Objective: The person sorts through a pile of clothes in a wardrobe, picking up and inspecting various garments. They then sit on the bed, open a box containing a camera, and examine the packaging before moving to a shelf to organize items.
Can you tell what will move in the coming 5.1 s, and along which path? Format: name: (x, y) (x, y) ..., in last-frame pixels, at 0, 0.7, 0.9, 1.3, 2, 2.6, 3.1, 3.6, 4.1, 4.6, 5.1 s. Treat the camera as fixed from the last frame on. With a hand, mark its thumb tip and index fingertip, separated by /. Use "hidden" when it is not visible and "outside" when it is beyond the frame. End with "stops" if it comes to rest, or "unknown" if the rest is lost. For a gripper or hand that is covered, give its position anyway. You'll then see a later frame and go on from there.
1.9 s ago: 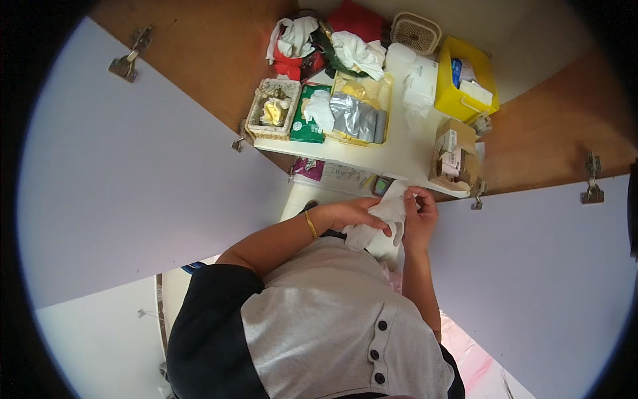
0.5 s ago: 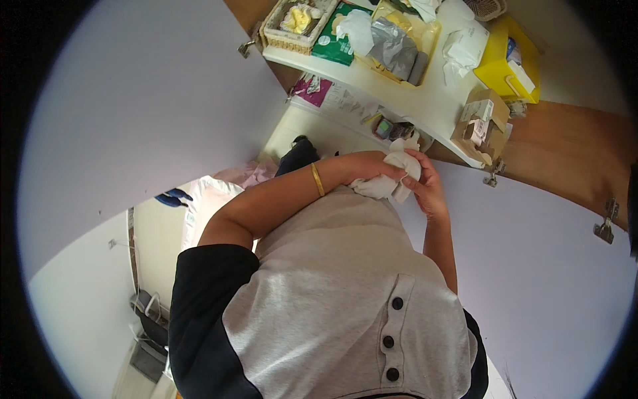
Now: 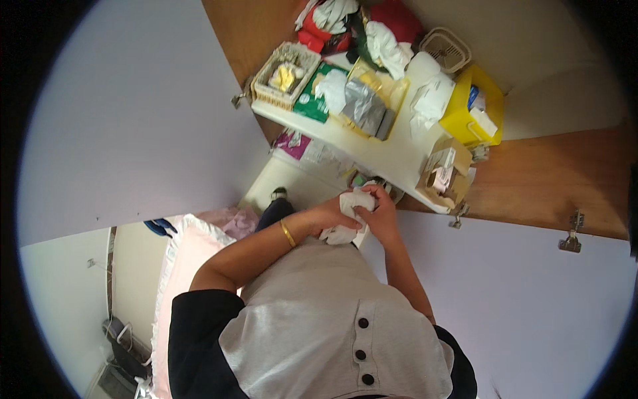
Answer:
white cloth garment: (349, 214) (345, 34) (338, 12) (338, 23) (338, 23) hidden hidden hidden hidden hidden hidden
left hand: (361, 226)/(369, 202) (350, 22)/(348, 21) (347, 7)/(325, 9) (340, 59)/(333, 51) (318, 139)/(321, 134) (365, 195)/(362, 188) (363, 231)/(363, 228) (340, 260)/(342, 259) (328, 286)/(331, 280) (327, 284)/(331, 279) (302, 248)/(306, 244)
right hand: (356, 208)/(364, 191) (371, 172)/(375, 159) (365, 173)/(369, 162) (361, 168)/(363, 158) (375, 150)/(383, 137) (285, 293)/(265, 287) (281, 266)/(280, 250) (269, 274)/(266, 270) (249, 308)/(244, 306) (252, 311)/(245, 296) (261, 295)/(252, 286)

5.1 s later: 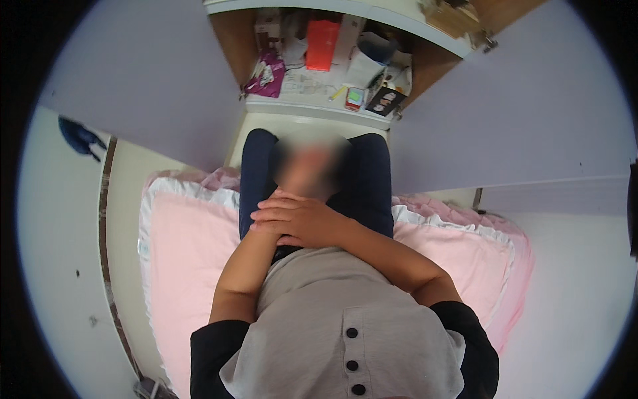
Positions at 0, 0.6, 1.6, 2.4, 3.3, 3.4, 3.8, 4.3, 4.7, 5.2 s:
printed paper gift bag with plush toy: (390, 92) (390, 92) (388, 89) (399, 94) (339, 137) (336, 141) (334, 139) (326, 146) (340, 107) (345, 111)
white digital camera box: hidden hidden hidden (330, 100) (330, 100) (330, 100) (321, 111) (334, 121) (349, 138) (341, 143)
left hand: (320, 156)/(324, 151) (334, 157)/(337, 152) (323, 140)/(325, 138) (342, 127)/(344, 125) (311, 162)/(314, 136) (309, 168)/(315, 140) (304, 175)/(310, 144) (297, 171)/(302, 142) (313, 165)/(314, 137) (303, 159)/(315, 129)
right hand: (280, 244)/(257, 227) (315, 185)/(312, 161) (400, 99)/(392, 100) (388, 131)/(396, 128) (374, 189)/(377, 201) (377, 172)/(378, 181) (325, 114)/(314, 105) (346, 151)/(340, 126) (368, 171)/(370, 151) (353, 175)/(377, 160)

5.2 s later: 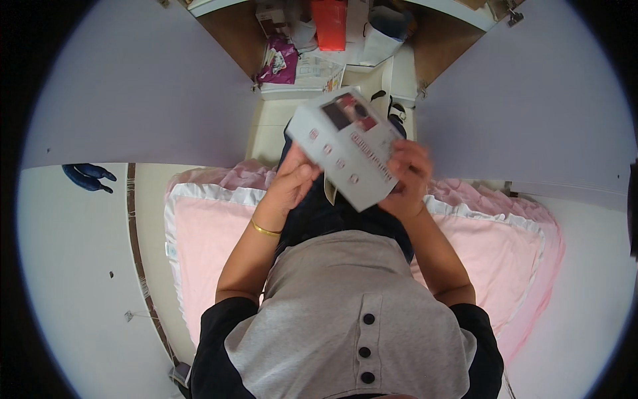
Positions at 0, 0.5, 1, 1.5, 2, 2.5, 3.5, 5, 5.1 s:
white digital camera box: (347, 148) (336, 184) (352, 184) (333, 164) (312, 150) (314, 150) (325, 158) (341, 153) (332, 152)
white camera box lid: hidden hidden hidden (354, 155) (403, 126) (396, 135) (343, 153) hidden hidden
left hand: (308, 168)/(322, 129) (333, 205)/(329, 137) (338, 209)/(347, 159) (321, 182)/(339, 142) (265, 155)/(308, 132) (273, 150)/(310, 131) (302, 168)/(326, 141) (331, 169)/(330, 148) (323, 165)/(324, 146)
right hand: (366, 176)/(389, 164) (346, 234)/(364, 152) (353, 218)/(379, 153) (352, 190)/(376, 119) (425, 144)/(410, 109) (435, 147)/(408, 125) (335, 186)/(369, 120) (389, 165)/(398, 141) (384, 164)/(396, 140)

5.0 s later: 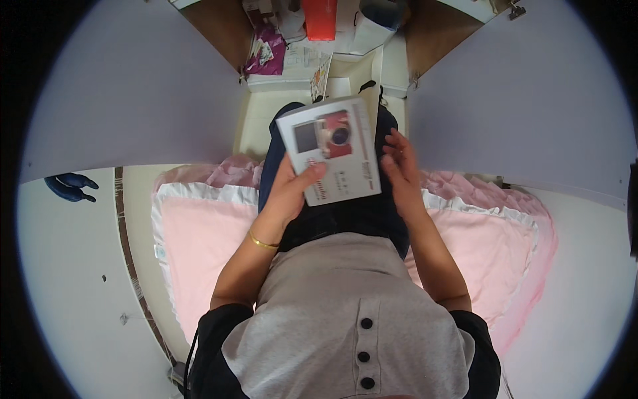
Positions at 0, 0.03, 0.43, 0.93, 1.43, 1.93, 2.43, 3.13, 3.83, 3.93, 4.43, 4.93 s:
printed paper gift bag with plush toy: (349, 85) (349, 85) (350, 112) (347, 113) (347, 108) (329, 124) (311, 118) (185, 284) (204, 315) (200, 322) stops
white digital camera box: (331, 150) (322, 148) (297, 140) (300, 142) (301, 142) (256, 137) (219, 136) (129, 332) (143, 345) (139, 336) (96, 265) (138, 376)
lavender wardrobe door: (135, 95) (135, 95) (135, 95) (135, 95) (135, 95) (135, 95) (135, 95) (135, 95) (135, 95) (135, 95) (85, 88) (105, 53)
left hand: (321, 166)/(319, 143) (312, 163)/(313, 141) (282, 151)/(291, 141) (287, 150)/(294, 140) (291, 150)/(293, 138) (243, 148)/(252, 137) (195, 168)/(208, 136) (137, 353)/(123, 332) (150, 364)/(140, 349) (144, 356)/(136, 341) (93, 296)/(93, 271) (147, 392)/(137, 379)
right hand: (382, 160)/(391, 134) (377, 158)/(389, 133) (354, 166)/(371, 141) (354, 176)/(368, 145) (354, 176)/(362, 146) (353, 183)/(361, 153) (386, 176)/(373, 140) (220, 277)/(206, 272) (230, 322)/(219, 318) (216, 297)/(200, 287) (96, 165)/(90, 148) (142, 126)/(140, 119)

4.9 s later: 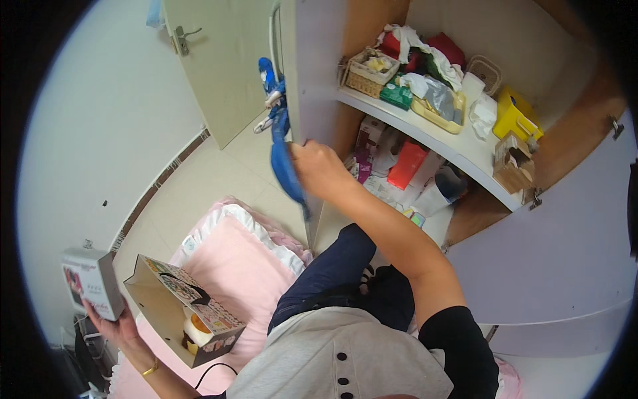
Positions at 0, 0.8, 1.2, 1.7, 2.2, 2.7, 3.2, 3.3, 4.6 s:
white digital camera box: (93, 283) (157, 209) (190, 174) (227, 164) (205, 104) (188, 67) (195, 47) (207, 46) (316, 1)
lavender wardrobe door: (314, 100) (392, 102) (404, 34) (404, 34) (404, 34) hidden hidden hidden hidden
left hand: (86, 300)/(88, 283) (138, 223)/(146, 210) (177, 180)/(188, 179) (215, 167)/(220, 178) (203, 110)/(197, 126) (178, 74)/(185, 89) (178, 49)/(199, 55) (187, 46)/(211, 52) (307, 8)/(312, 14)
right hand: (294, 162)/(295, 157) (432, 150)/(432, 147) (439, 169)/(440, 164) (352, 138)/(339, 127) (217, 106)/(209, 84) (193, 66)/(189, 49) (190, 55)/(210, 36) (198, 57)/(223, 37) outside

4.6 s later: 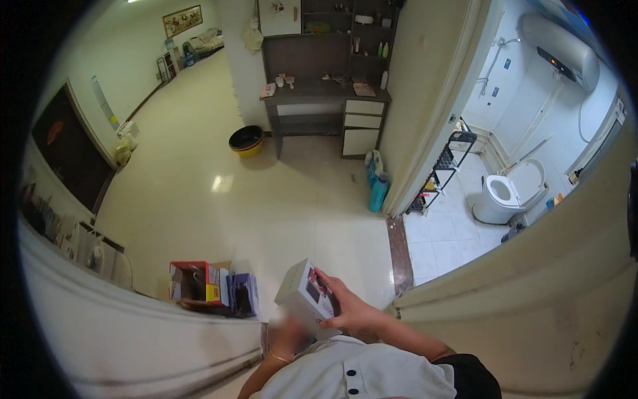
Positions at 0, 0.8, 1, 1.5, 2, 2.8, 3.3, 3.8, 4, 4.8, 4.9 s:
white digital camera box: (309, 297) (310, 154) (317, 130) (317, 106) (312, 86) (330, 72) (320, 70) (298, 71) (293, 74) (276, 76) (275, 77)
white cabinet door with wooden handle: (280, 15) (280, 15) (280, 15) (280, 15) (280, 15) (280, 15) (280, 15) (280, 15) (282, 18) (263, 24) (265, 25)
left hand: (307, 325)/(303, 299) (303, 174)/(306, 168) (304, 143)/(311, 141) (306, 115)/(312, 118) (304, 87)/(306, 95) (324, 72)/(321, 76) (312, 70)/(314, 73) (291, 69)/(294, 74) (288, 71)/(288, 77) (272, 74)/(271, 80) (271, 75)/(271, 80)
right hand: (322, 326)/(320, 270) (321, 159)/(325, 131) (329, 135)/(329, 113) (324, 106)/(329, 91) (313, 91)/(324, 78) (335, 73)/(337, 67) (339, 56)/(340, 50) (302, 39)/(306, 37) (295, 40)/(299, 38) (268, 48)/(271, 44) (269, 48)/(272, 44)

